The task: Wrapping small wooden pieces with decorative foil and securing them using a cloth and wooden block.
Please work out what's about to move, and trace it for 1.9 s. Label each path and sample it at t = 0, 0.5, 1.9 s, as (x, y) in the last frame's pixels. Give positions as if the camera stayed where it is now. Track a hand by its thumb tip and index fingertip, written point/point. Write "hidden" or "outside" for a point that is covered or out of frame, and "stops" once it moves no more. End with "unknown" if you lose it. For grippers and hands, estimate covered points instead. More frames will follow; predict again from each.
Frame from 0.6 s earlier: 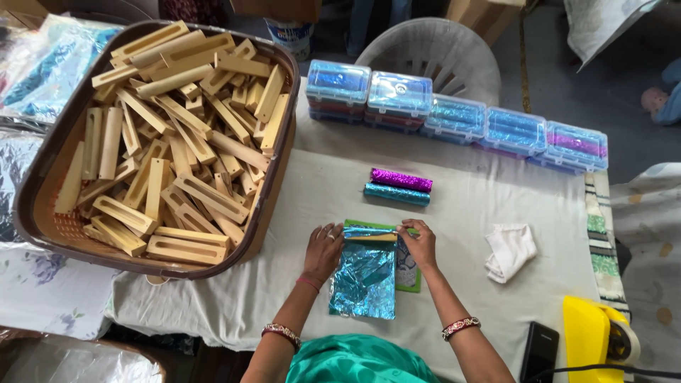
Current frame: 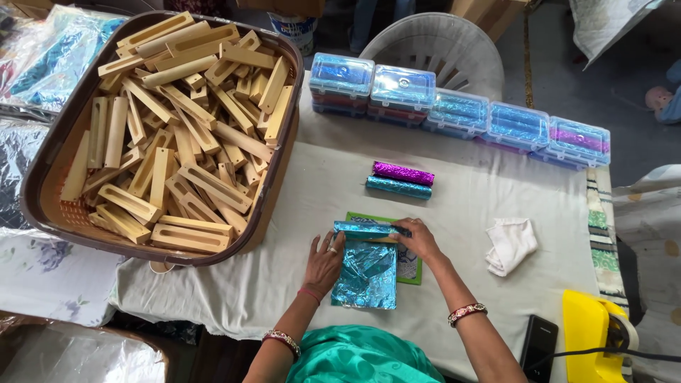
left hand: (335, 254)/(342, 236) (327, 258)/(326, 248) (361, 240)/(369, 227)

